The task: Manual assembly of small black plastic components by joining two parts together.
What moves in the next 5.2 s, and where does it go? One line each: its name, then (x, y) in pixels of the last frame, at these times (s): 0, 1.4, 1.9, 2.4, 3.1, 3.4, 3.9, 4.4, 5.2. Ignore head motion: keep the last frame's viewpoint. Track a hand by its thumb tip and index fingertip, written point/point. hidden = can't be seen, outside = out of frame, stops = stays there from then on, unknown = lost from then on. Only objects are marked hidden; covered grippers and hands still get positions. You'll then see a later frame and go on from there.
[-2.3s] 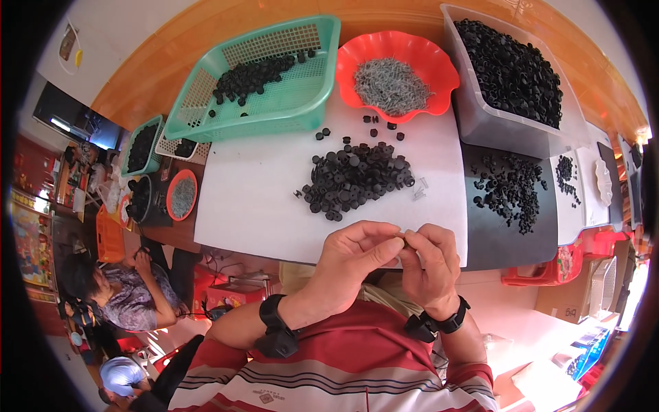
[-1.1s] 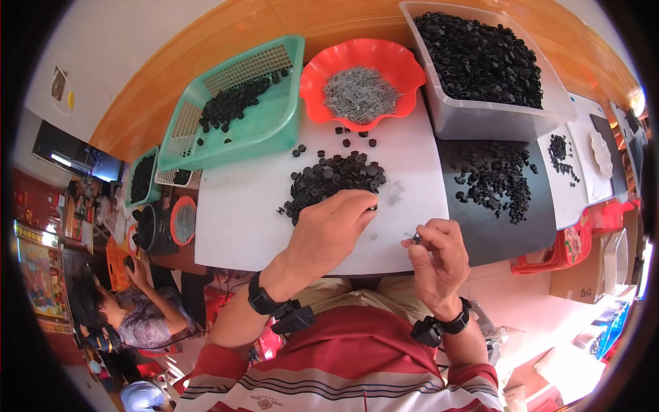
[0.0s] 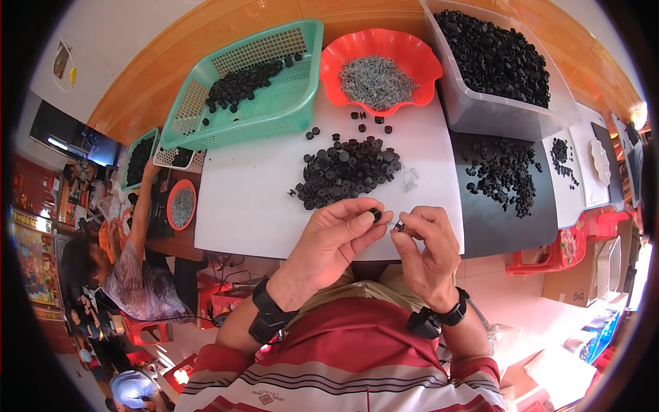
round black plastic cap: (375, 214) (379, 223) (389, 227) (392, 227) (395, 232) (397, 233) (392, 241) (377, 233) hidden
left hand: (365, 217)/(375, 202) (366, 227)/(379, 211) (376, 229)/(387, 215) (379, 228)/(390, 217) (383, 234)/(392, 228) (388, 239)/(395, 228) (383, 243)/(389, 232) (371, 239)/(373, 230) (330, 190)/(327, 179)
right hand: (394, 234)/(402, 215) (385, 236)/(388, 217) (388, 239)/(394, 219) (390, 239)/(398, 219) (390, 243)/(398, 225) (392, 244)/(399, 232) (387, 247)/(392, 236) (429, 180)/(425, 169) (437, 186)/(437, 179)

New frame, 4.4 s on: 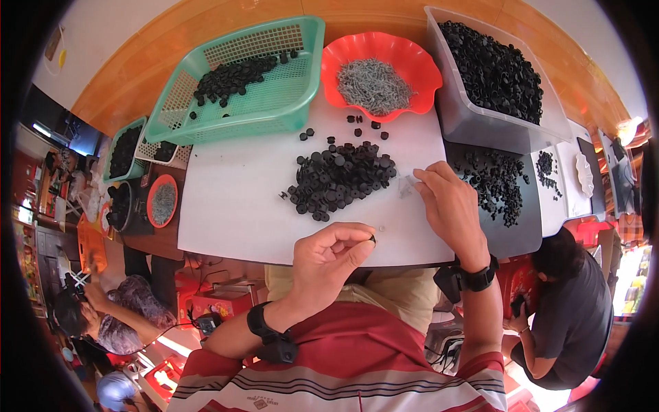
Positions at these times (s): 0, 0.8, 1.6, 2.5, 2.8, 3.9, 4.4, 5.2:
thin metal pin: hidden hidden (428, 218) (382, 229) (373, 231) hidden hidden hidden
small black plastic insert: hidden hidden hidden hidden (304, 230) (346, 247) (353, 256) (351, 245)
left hand: (367, 246)/(368, 236) (329, 196)/(326, 185) (289, 191)/(286, 178) (289, 217)/(288, 206) (306, 237)/(307, 222) (333, 251)/(343, 241) (338, 255)/(346, 249) (335, 246)/(347, 234)
right hand: (423, 188)/(419, 177) (430, 194)/(430, 187) (435, 214)/(435, 206) (389, 234)/(390, 227) (377, 237)/(378, 228) (353, 253)/(348, 243) (348, 263)/(347, 242) (348, 256)/(355, 240)

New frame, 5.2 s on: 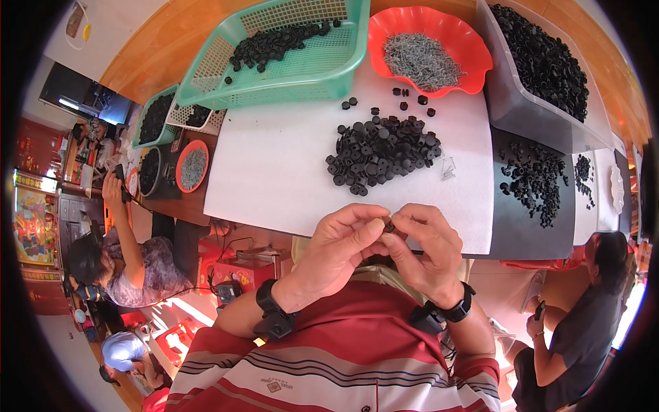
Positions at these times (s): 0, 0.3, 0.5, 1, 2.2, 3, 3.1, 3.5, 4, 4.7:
small black plastic insert: (388, 225) (386, 223) (386, 223) (388, 223) hidden (415, 215) (415, 213) (414, 215) (410, 216) (396, 219)
round black plastic cap: hidden hidden hidden hidden hidden (371, 201) (373, 206) (379, 209) (381, 209) (384, 212)
left hand: (371, 224)/(384, 212) (370, 222)/(382, 212) (368, 221)/(382, 210) (372, 225)/(384, 209) (362, 187)/(360, 176) (365, 206)/(368, 192) (365, 211)/(370, 197) (372, 220)/(376, 203) (365, 210)/(377, 197) (366, 209)/(381, 198)

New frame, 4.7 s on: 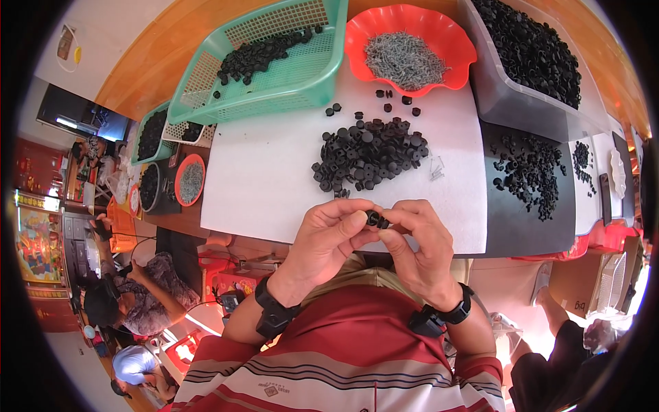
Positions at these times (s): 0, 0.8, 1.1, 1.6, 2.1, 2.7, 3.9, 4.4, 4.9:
round black plastic cap: (372, 217) (382, 220) (384, 222) (388, 224) (391, 227) (391, 229) (340, 211) (242, 72) hidden
left hand: (353, 216)/(368, 203) (368, 223)/(378, 209) (370, 224)/(380, 211) (377, 229)/(385, 215) (380, 234)/(388, 218) (381, 235)/(390, 221) (335, 222)/(334, 209) (248, 78)/(242, 67) (319, 184)/(317, 171)
right hand: (381, 231)/(385, 213) (383, 232)/(387, 214) (385, 233)/(390, 213) (387, 234)/(393, 216) (388, 235)/(396, 222) (391, 236)/(395, 232) (452, 170)/(450, 164) (462, 177)/(462, 171) (462, 188)/(462, 180)

